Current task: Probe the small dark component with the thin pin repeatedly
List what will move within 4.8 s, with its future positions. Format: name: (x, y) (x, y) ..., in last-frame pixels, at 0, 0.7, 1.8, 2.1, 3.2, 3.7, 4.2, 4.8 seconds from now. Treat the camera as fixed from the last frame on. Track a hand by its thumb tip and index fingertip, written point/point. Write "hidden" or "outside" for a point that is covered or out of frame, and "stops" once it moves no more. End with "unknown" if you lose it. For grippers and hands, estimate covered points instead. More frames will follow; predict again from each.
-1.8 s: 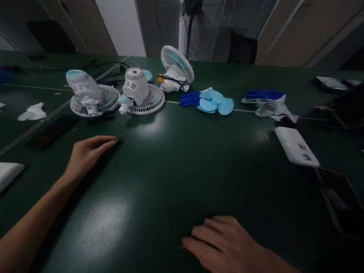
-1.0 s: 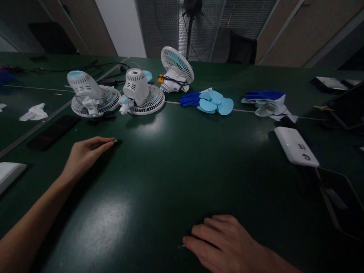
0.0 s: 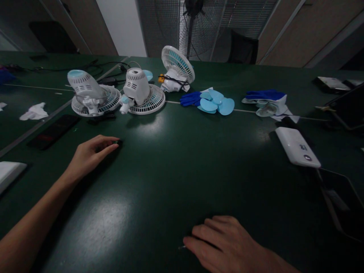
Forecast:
thin metal pin: (182, 247) (181, 247) (186, 233) (193, 211) (189, 209) (190, 206) (186, 206) (185, 210)
small black plastic housing: (119, 143) (120, 142) (148, 161) (187, 203) (181, 203) (180, 204) (180, 203) (184, 205)
tiny green circuit board: (117, 143) hidden hidden hidden (183, 204) (182, 204) (180, 203) hidden
left hand: (118, 146)/(118, 140) (116, 149)/(120, 140) (142, 170)/(149, 163) (180, 213)/(192, 208) (179, 209)/(186, 203) stops
right hand: (194, 250)/(187, 243) (195, 251)/(187, 244) (200, 237)/(188, 230) (204, 215)/(195, 210) (200, 213)/(192, 210) (202, 210)/(193, 208) (197, 212)/(188, 208) (197, 215)/(188, 211)

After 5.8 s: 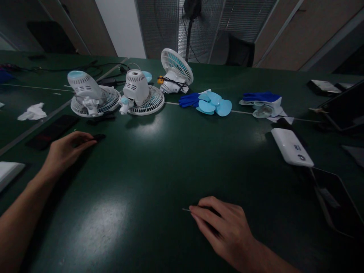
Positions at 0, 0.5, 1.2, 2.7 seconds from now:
tiny green circuit board: hidden hidden (87, 134) (101, 135)
left hand: (98, 142)/(94, 139) (94, 147)/(88, 144) (90, 139)/(85, 132) (101, 138)/(98, 134)

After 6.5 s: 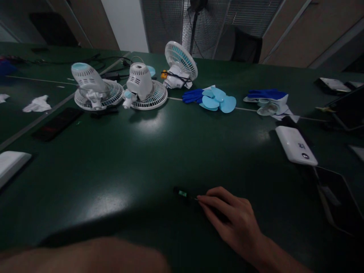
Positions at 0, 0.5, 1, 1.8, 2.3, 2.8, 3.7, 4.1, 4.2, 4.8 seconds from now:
small black plastic housing: (181, 193) (181, 193) (181, 193) (181, 195) (182, 196) (165, 179) (114, 137) (115, 136) (117, 137) (118, 136)
tiny green circuit board: (183, 193) (183, 193) (183, 195) (183, 197) hidden hidden hidden hidden hidden (118, 135)
right hand: (206, 203)/(197, 199) (206, 204)/(197, 199) (205, 201)/(196, 198) (201, 201)/(193, 198) (199, 199)/(191, 197) (205, 198)/(197, 196) stops

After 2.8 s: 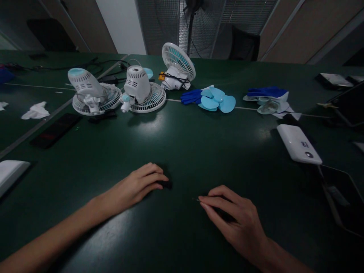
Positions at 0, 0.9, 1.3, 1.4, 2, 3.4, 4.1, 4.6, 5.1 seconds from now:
thin metal pin: (196, 199) (197, 200) (196, 201) (196, 200) (196, 201) (198, 203) (210, 188) stops
small black plastic housing: (166, 184) (113, 142) (114, 141) (116, 142) (118, 141) (188, 198) (199, 212) (155, 165) (134, 152)
tiny green circuit board: hidden hidden hidden hidden (118, 139) (196, 202) (211, 207) stops
left hand: (159, 184)/(169, 180) (105, 149)/(105, 146) (109, 141)/(109, 136) (115, 143)/(114, 137) (117, 141)/(116, 137) (189, 206)/(195, 199) (196, 219)/(208, 210) (149, 172)/(161, 163) (133, 156)/(142, 147)
right hand: (207, 203)/(199, 201) (208, 203)/(199, 201) (208, 204)/(199, 201) (208, 204)/(199, 201) (208, 204)/(199, 201) (209, 206)/(201, 204) (219, 195)/(213, 192) stops

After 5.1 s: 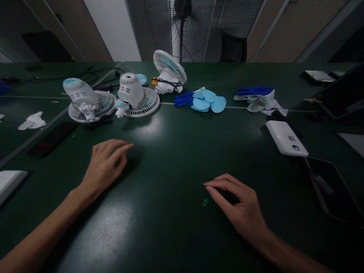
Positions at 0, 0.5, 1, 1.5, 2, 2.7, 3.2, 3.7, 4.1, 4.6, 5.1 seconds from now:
small black plastic housing: (128, 154) (107, 142) stops
left hand: (129, 159)/(137, 149) (194, 205)/(200, 202) (114, 147)/(115, 139) (99, 139)/(95, 132) (103, 143)/(101, 138) (105, 146)/(105, 140) (106, 144)/(105, 139) (106, 143)/(104, 139) (107, 146)/(108, 140) (105, 142)/(104, 141) (105, 143)/(104, 142)

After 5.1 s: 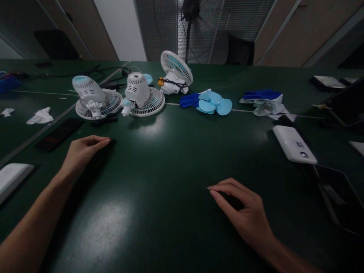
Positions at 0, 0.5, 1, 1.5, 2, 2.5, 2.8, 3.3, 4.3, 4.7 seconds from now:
thin metal pin: (206, 187) (206, 188) (204, 190) (200, 197) (198, 202) (194, 205) stops
small black plastic housing: (111, 142) (125, 140) (183, 183) (193, 198) (186, 199) (185, 200) (184, 200) (183, 200) (181, 193) (111, 142)
left hand: (110, 141)/(109, 140) (124, 147)/(127, 140) (172, 192)/(182, 188) (184, 208)/(191, 205) (186, 206)/(189, 199) (191, 212)/(194, 203) (191, 210)/(193, 203) (191, 210)/(194, 204) (181, 200)/(176, 197) (111, 145)/(104, 142)
right hand: (215, 192)/(209, 191) (215, 193)/(209, 190) (213, 195)/(208, 193) (210, 200)/(203, 198) (208, 205)/(202, 205) (205, 206)/(197, 206) (204, 206)/(196, 206) (198, 206)/(194, 209) stops

